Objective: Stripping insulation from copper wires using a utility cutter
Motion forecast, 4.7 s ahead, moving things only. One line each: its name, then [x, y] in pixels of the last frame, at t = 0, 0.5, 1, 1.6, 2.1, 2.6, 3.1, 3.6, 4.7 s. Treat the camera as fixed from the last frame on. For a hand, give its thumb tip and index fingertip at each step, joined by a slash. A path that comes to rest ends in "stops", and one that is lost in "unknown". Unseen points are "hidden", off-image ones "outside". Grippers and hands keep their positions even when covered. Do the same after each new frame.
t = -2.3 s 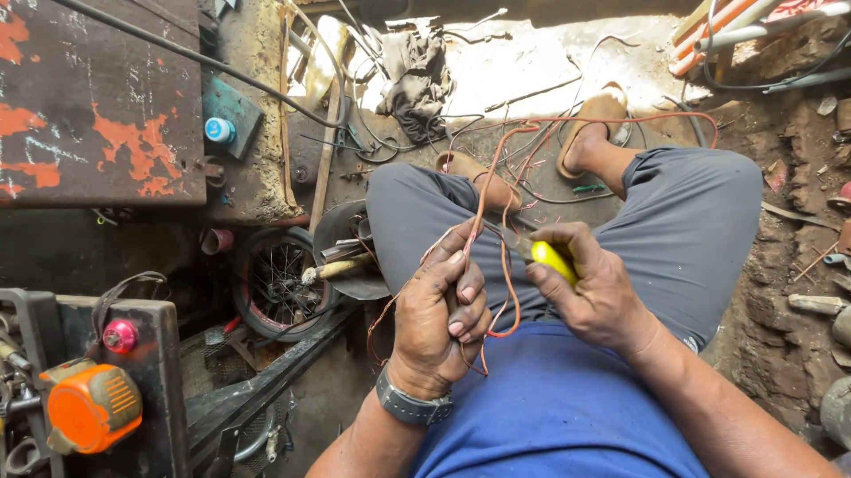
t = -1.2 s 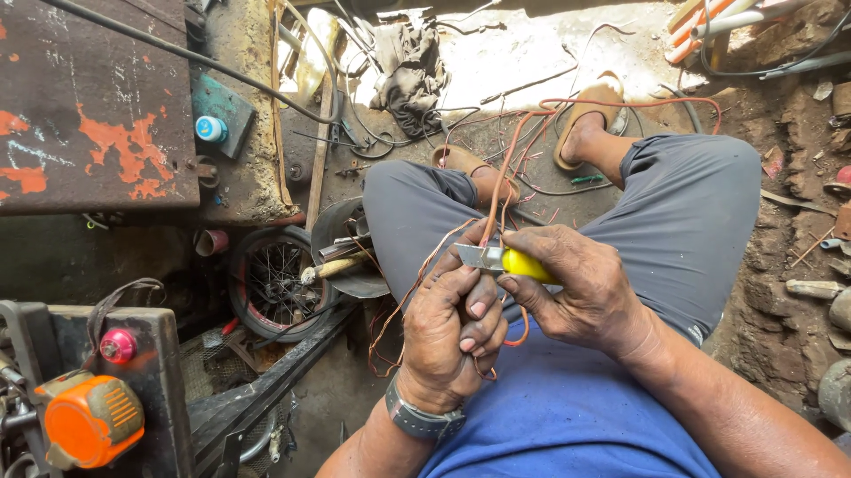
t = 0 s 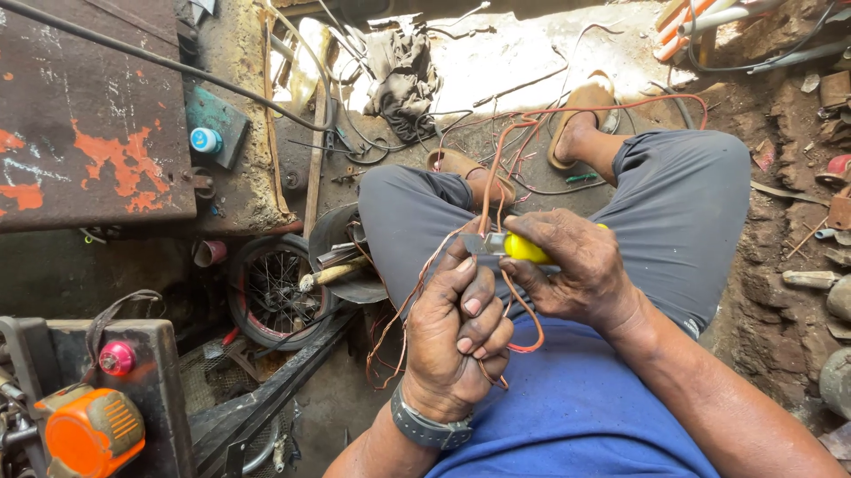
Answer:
yellow utility cutter: [524, 247] [535, 242] [513, 263] [519, 253] [585, 190] [530, 158] [513, 206] [499, 263] [596, 150]
red insulated copper wire: [487, 202] [467, 222] [481, 215] [485, 208] [482, 227] [494, 225] [451, 220] [461, 218] [463, 212]
left hand: [466, 261]/[483, 217] [448, 279]/[469, 225] [456, 273]/[482, 221] [464, 275]/[483, 215] [446, 290]/[483, 235] [470, 285]/[482, 242] [437, 269]/[446, 217] [442, 272]/[454, 219] [445, 292]/[458, 232]
right hand: [505, 259]/[512, 223] [519, 255]/[526, 215] [496, 277]/[497, 236] [502, 261]/[505, 229] [571, 200]/[567, 179] [488, 176]/[508, 130] [496, 215]/[491, 192] [478, 275]/[473, 241] [587, 156]/[587, 145]

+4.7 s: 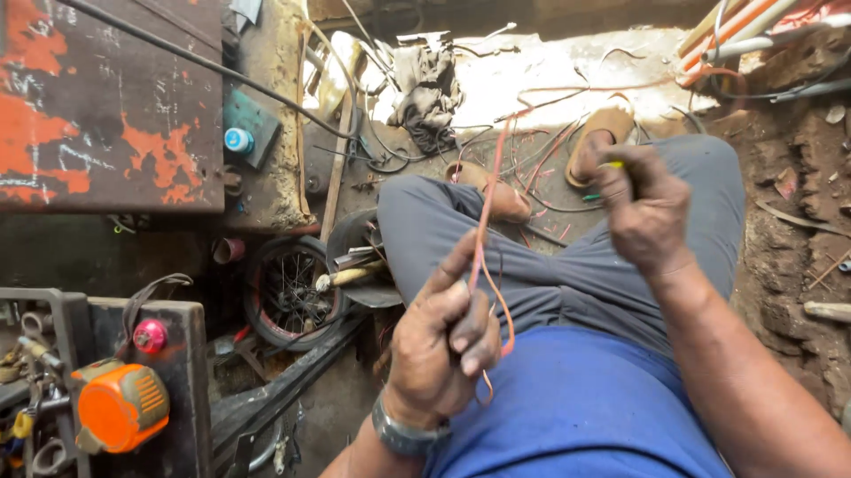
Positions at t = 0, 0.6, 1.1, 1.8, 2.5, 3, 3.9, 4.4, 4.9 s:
yellow utility cutter: [612, 167] [515, 264] [532, 266] [514, 259] [526, 266] [549, 262] [528, 300] [545, 213] [559, 228]
red insulated copper wire: [485, 216] [480, 219] [481, 230] [483, 219] [491, 203] [518, 203] [501, 196] [491, 243] [501, 257]
left hand: [465, 291]/[480, 235] [462, 275]/[471, 220] [466, 285]/[481, 233] [464, 272]/[480, 223] [476, 221]/[493, 168] [499, 189]/[485, 151] [506, 212]/[517, 177] [455, 244]/[495, 256] [458, 272]/[477, 277]
right hand: [603, 173]/[603, 162] [500, 274]/[485, 247] [505, 269]/[504, 239] [494, 269]/[490, 245] [503, 272]/[497, 253] [514, 240]/[516, 239] [505, 294]/[499, 282] [507, 227]/[508, 201] [528, 243]/[549, 231]

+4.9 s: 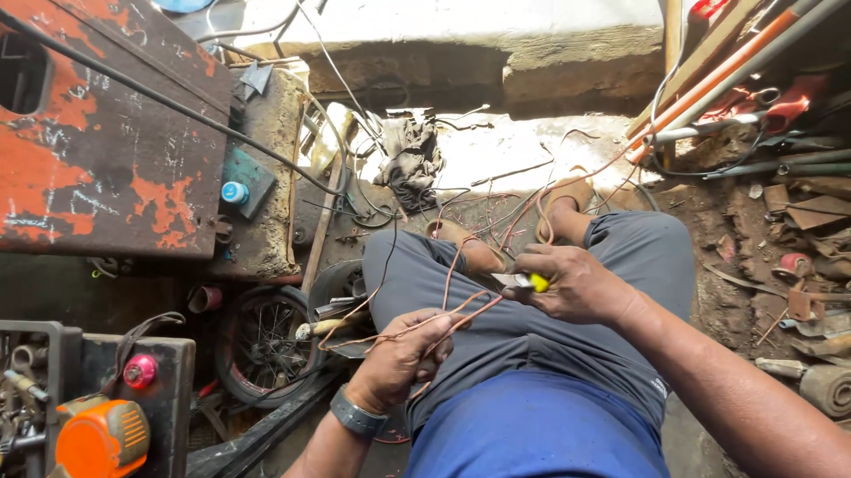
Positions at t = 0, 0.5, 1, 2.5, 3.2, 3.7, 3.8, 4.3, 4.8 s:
yellow utility cutter: [537, 281] [535, 263] [567, 263] [493, 304] [500, 298] [502, 299] [501, 299] [524, 305] [505, 317]
red insulated copper wire: [485, 307] [481, 297] [516, 323] [459, 267] [465, 263] [467, 262] [465, 262] [472, 279] [475, 279]
left hand: [445, 319]/[463, 325] [420, 345]/[457, 312] [491, 353]/[502, 339] [457, 314]/[464, 270] [461, 310]/[468, 268] [463, 314]/[469, 274] [463, 313]/[469, 273] [464, 335]/[471, 292] [468, 330]/[476, 283]
right hand: [509, 294]/[528, 284] [520, 274]/[530, 258] [573, 293]/[561, 263] [479, 316]/[475, 283] [483, 308]/[481, 274] [485, 308]/[484, 276] [486, 308]/[484, 277] [503, 316]/[505, 282] [487, 320]/[487, 293]

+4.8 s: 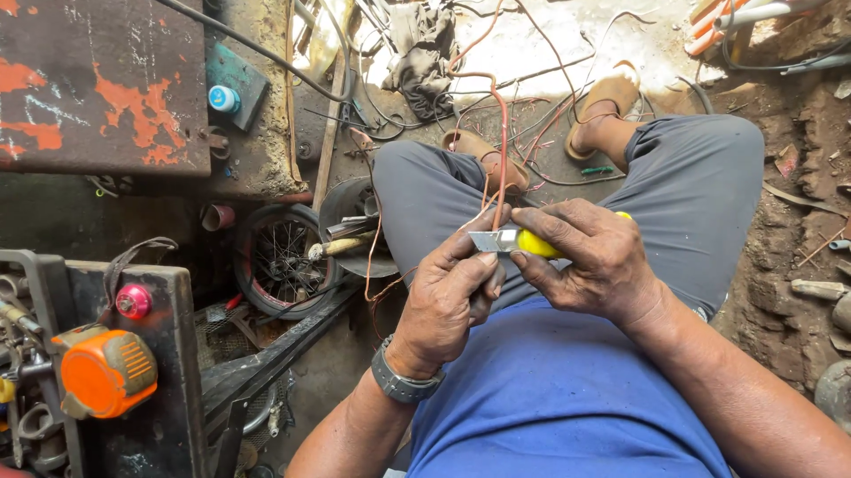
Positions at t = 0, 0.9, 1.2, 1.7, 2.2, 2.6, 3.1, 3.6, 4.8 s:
yellow utility cutter: [536, 242] [574, 198] [545, 239] [548, 241] [603, 164] [591, 196] [548, 250] [596, 166] [544, 267]
red insulated copper wire: [501, 197] [496, 207] [502, 195] [510, 195] [541, 225] [501, 217] [500, 206] [507, 210] [487, 182]
left hand: [491, 257]/[501, 202] [485, 265]/[497, 210] [492, 258]/[501, 201] [499, 262]/[508, 200] [515, 314]/[531, 273] [487, 271]/[512, 207] [485, 263]/[505, 196] [496, 272]/[506, 198] [506, 205]/[509, 156]
right hand: [513, 246]/[516, 214] [545, 201]/[552, 169] [521, 245]/[523, 216] [526, 244]/[528, 218] [578, 155]/[590, 140] [570, 199]/[571, 173] [528, 258]/[526, 222] [557, 167]/[566, 133] [511, 262]/[509, 263]

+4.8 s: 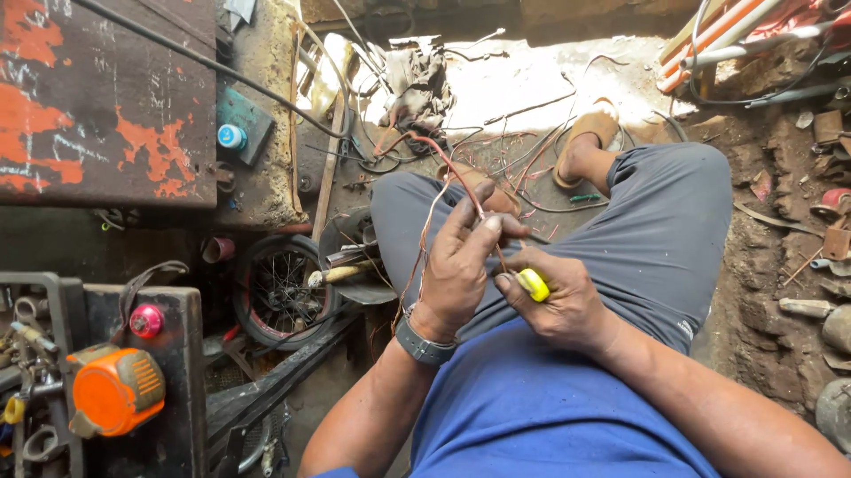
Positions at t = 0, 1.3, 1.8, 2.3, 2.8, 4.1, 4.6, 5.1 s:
yellow utility cutter: [532, 283] [592, 169] [563, 235] [521, 249] [525, 244] [544, 226] [532, 244] [562, 208]
red insulated copper wire: [476, 204] [530, 244] [480, 214] [486, 205] [491, 202] [489, 201] [495, 202] [481, 216]
left hand: [494, 225]/[496, 181] [502, 288]/[524, 264] [471, 252]/[485, 207] [475, 259]/[487, 206] [479, 259]/[491, 203] [483, 261]/[486, 209] [487, 259]/[493, 204] [476, 263]/[487, 207]
right hand: [501, 278]/[499, 279] [568, 212]/[586, 191] [555, 225]/[539, 207] [505, 258]/[497, 231] [507, 247]/[501, 228] [524, 224]/[518, 207] [514, 245]/[509, 228] [545, 203]/[542, 184]

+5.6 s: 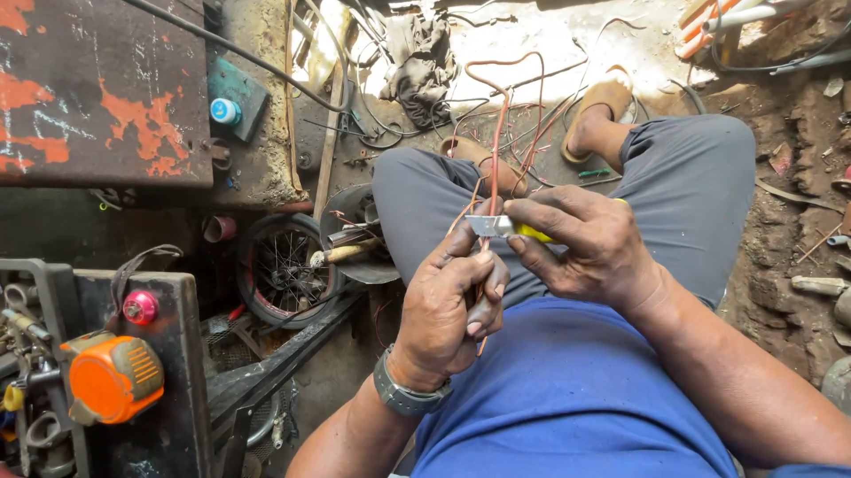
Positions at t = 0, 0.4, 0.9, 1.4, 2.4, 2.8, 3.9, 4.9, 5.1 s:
yellow utility cutter: [531, 230] [534, 229] [589, 136] [563, 207] [543, 235] [559, 210] [624, 129] [539, 222] [539, 210]
red insulated copper wire: [495, 186] [498, 185] [510, 214] [516, 219] [508, 192] [515, 185] [528, 226] [502, 185] [499, 176]
left hand: [483, 252]/[499, 204] [490, 254]/[502, 193] [493, 283]/[504, 219] [493, 276]/[509, 222] [489, 253]/[503, 190] [491, 255]/[503, 191] [499, 321]/[526, 243] [489, 253]/[504, 191] [485, 253]/[502, 195]
right hand: [516, 236]/[511, 209] [519, 232]/[517, 208] [563, 137]/[569, 114] [535, 205]/[534, 183] [522, 237]/[517, 215] [537, 215]/[531, 192] [609, 126]/[612, 112] [519, 229]/[515, 203] [520, 213]/[518, 193]

